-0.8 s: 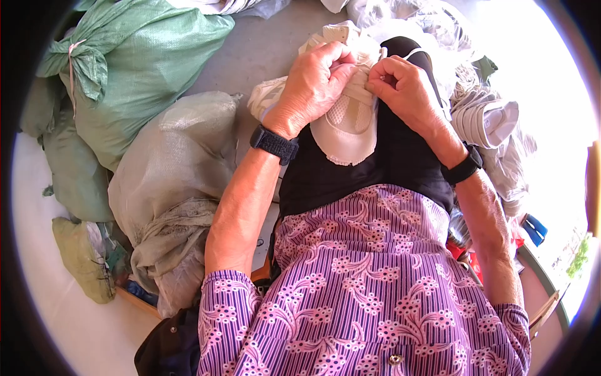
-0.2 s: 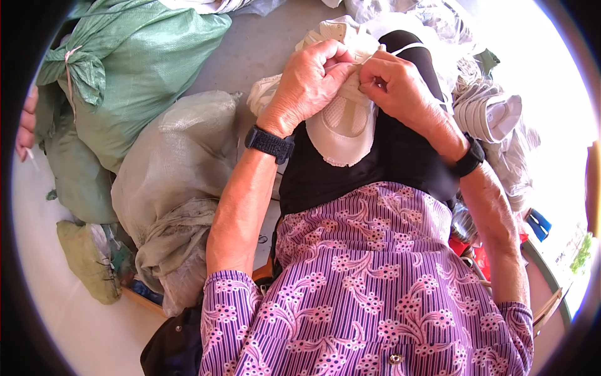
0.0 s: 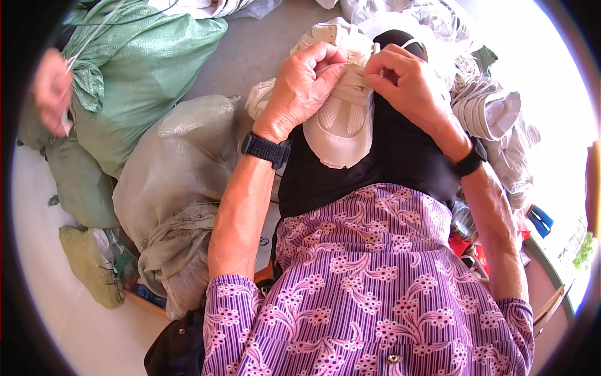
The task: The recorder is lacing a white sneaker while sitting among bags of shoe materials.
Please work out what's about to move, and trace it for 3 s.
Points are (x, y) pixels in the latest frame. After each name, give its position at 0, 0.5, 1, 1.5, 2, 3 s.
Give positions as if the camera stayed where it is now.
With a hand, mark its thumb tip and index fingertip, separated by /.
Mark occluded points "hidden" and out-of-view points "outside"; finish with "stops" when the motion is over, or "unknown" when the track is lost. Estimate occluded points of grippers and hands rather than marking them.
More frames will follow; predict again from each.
left hand: (344, 69)/(339, 64) (341, 67)/(338, 65) (326, 61)/(322, 64) (341, 80)/(324, 66) (303, 60)/(304, 66) (315, 51)/(321, 54)
right hand: (371, 81)/(373, 77) (367, 100)/(361, 95) (391, 88)/(384, 84) (367, 102)/(361, 93) (425, 95)/(421, 90) (370, 86)/(375, 75)

